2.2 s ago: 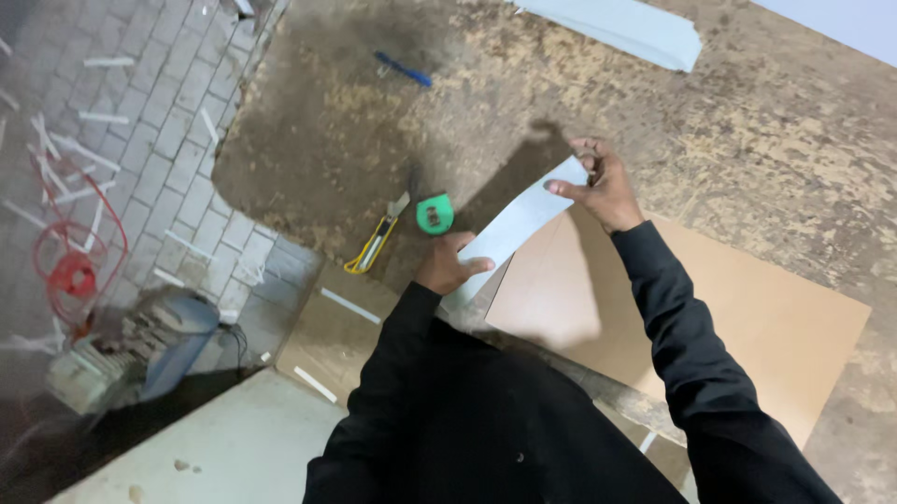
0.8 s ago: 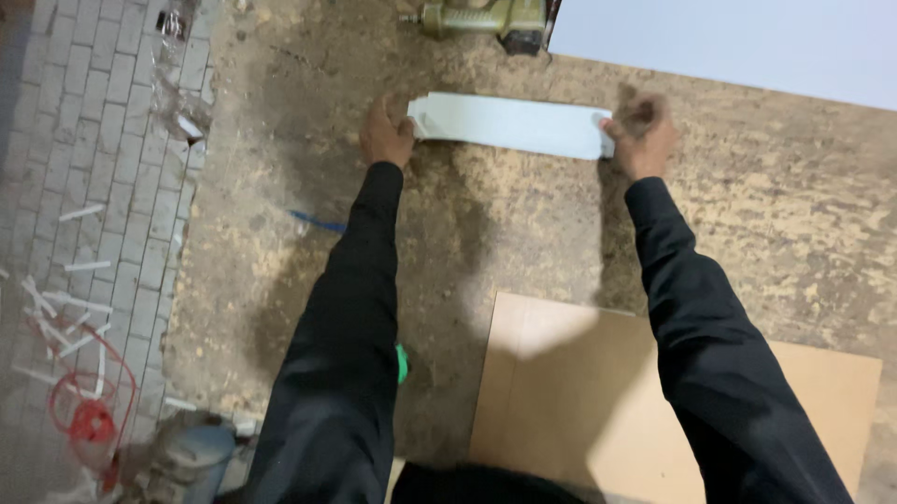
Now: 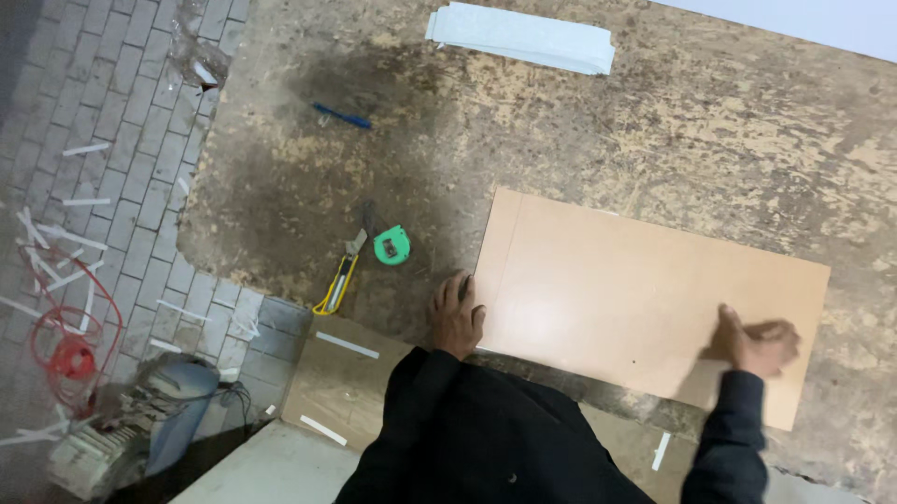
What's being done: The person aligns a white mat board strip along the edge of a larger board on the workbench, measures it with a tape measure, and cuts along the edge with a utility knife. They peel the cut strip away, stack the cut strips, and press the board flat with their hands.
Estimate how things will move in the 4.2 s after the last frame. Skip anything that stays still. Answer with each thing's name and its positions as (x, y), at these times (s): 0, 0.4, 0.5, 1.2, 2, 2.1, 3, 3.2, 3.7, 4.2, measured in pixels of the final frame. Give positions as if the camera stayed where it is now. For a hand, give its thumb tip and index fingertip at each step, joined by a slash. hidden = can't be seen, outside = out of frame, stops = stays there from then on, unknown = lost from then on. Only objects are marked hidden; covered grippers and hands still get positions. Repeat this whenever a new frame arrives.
large tan board: (645, 305) (638, 303) (638, 303) (635, 309) (661, 317) (662, 316) (669, 317) (669, 316) (656, 316) (645, 318)
left hand: (483, 311)/(471, 281) (483, 310)/(472, 280) (481, 310)/(471, 281) (467, 324)/(474, 289) (484, 336)/(494, 298) (485, 335)/(494, 297) (483, 336)/(498, 300) (481, 333)/(498, 297) (481, 333)/(496, 297) (414, 261)/(389, 225)
right hand: (720, 308)/(771, 319) (761, 327)/(835, 342) (767, 325)/(837, 341) (803, 317)/(820, 332) (824, 345)/(840, 356) (822, 344)/(842, 355) (828, 348)/(844, 354) (825, 340)/(846, 347) (808, 342)/(853, 336) (500, 302)/(497, 267)

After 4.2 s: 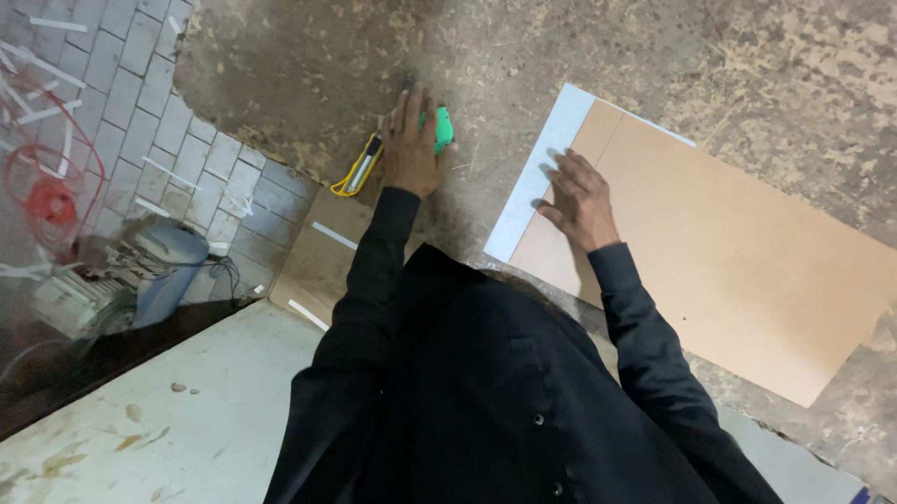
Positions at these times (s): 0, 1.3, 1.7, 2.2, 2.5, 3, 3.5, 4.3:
green tape measure: (439, 129) (437, 160) (449, 167) (451, 165) (451, 165) (451, 167) (425, 217) (425, 219)
left hand: (451, 147)/(432, 95) (473, 177)/(475, 170) (480, 181)/(486, 171) (481, 180)/(489, 169) (481, 179)/(489, 168) (484, 178)/(488, 170) (459, 234)/(461, 225) (452, 235)/(461, 226)
right hand: (539, 210)/(547, 169) (524, 204)/(536, 178) (514, 235)/(541, 165) (508, 241)/(541, 164) (508, 242)/(542, 163) (508, 242)/(542, 163) (510, 250)/(541, 164) (508, 253)/(543, 163)

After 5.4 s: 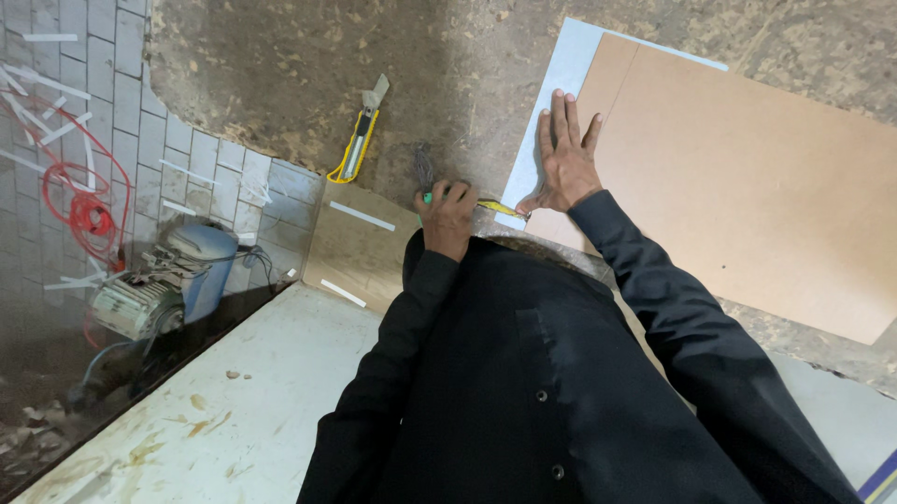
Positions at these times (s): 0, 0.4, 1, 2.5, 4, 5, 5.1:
green tape measure: (430, 197) (430, 198) (430, 198) (431, 208) (414, 158) stops
yellow utility knife: (359, 137) (359, 137) (359, 137) (359, 137) (353, 101) (579, 56) (580, 58)
left hand: (463, 203)/(471, 189) (464, 205)/(472, 189) (465, 203)/(472, 190) (472, 206)/(475, 194) (362, 123)/(339, 103) (579, 96)/(581, 46) (578, 101)/(577, 52)
right hand: (521, 216)/(550, 112) (522, 217)/(551, 111) (522, 217)/(549, 112) (523, 218)/(550, 113) (572, 194)/(603, 92) (560, 206)/(594, 100) (559, 207)/(593, 102)

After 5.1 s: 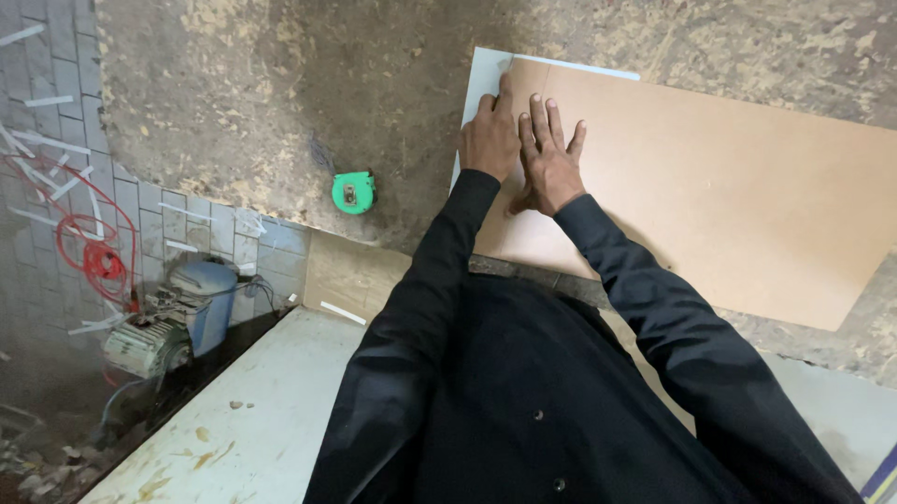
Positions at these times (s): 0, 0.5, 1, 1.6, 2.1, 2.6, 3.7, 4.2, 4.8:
yellow utility knife: (500, 80) (501, 80) (502, 87) (464, 266) (459, 206) (501, 80) (471, 261) (485, 162) (486, 165)
left hand: (514, 116)/(504, 71) (515, 115)/(503, 72) (516, 117)/(506, 77) (466, 292)/(465, 255) (463, 242)/(457, 195) (516, 111)/(504, 65) (477, 288)/(471, 252) (492, 195)/(490, 155) (490, 197)/(491, 159)

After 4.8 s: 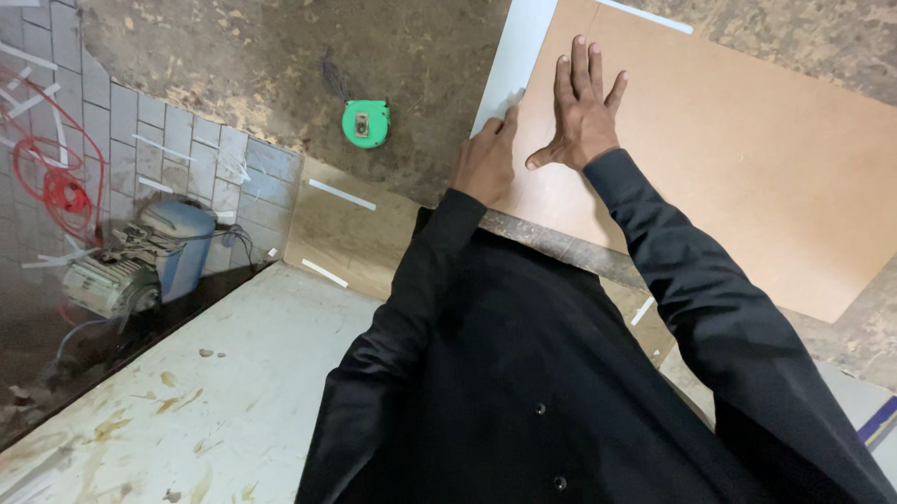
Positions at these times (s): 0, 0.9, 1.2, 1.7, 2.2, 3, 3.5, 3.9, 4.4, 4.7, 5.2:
white mat board strip: (513, 63) (513, 63) (513, 63) (493, 98) (496, 99) (490, 117) (511, 80) (518, 87) (517, 99) (507, 97) outside
yellow utility knife: (509, 112) (450, 215) (362, 74) (337, 51) stops
left hand: (506, 150)/(512, 108) (458, 237)/(456, 197) (376, 97)/(359, 47) (437, 152)/(422, 107) (426, 172)/(403, 129) (437, 166)/(404, 123) (491, 162)/(497, 128) (480, 143)/(476, 108) (463, 157)/(460, 130) (448, 126)/(452, 104) outside
right hand: (533, 175)/(570, 58) (534, 160)/(571, 48) (495, 85)/outside (500, 73)/outside (507, 67)/outside (493, 57)/(503, 11) (516, 34)/outside (560, 55)/(565, 13) (570, 62)/(576, 19) (571, 53)/(575, 18) outside

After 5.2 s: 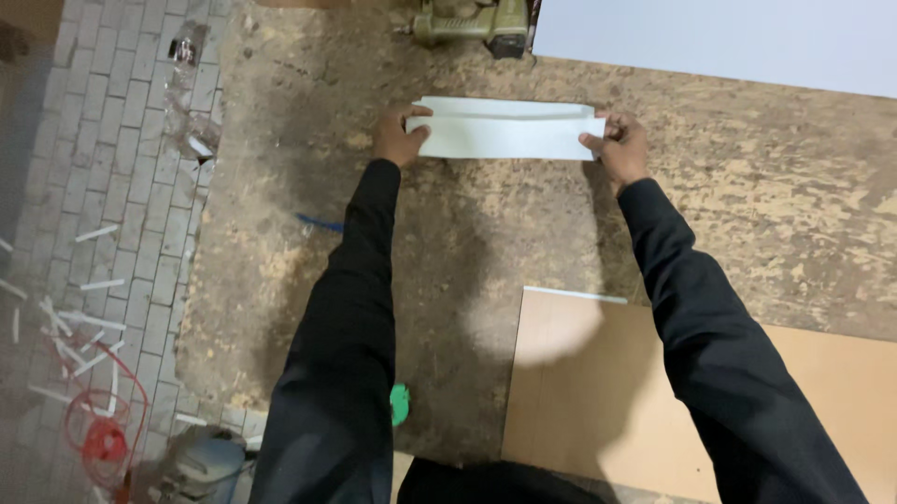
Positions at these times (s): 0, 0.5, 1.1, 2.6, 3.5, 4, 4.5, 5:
large tan board: (701, 406) (701, 406) (702, 404) (750, 415) (691, 388) stops
white mat board sheet: (575, 294) (575, 294) (575, 294) (575, 294) (539, 352) (540, 349) (543, 351) (543, 337)
left hand: (439, 121)/(440, 102) (449, 243)/(436, 214) (514, 389)/(506, 362) (526, 408)/(517, 385) (561, 449)/(558, 437) (562, 446)/(549, 422) (567, 454)/(549, 432) (569, 452)/(552, 431)
right hand: (573, 124)/(588, 98) (610, 219)/(636, 194) (868, 399)/outside outside (539, 281)/(556, 269) (541, 276)/(558, 267) (546, 275)/(558, 266) (560, 409)/(526, 378)

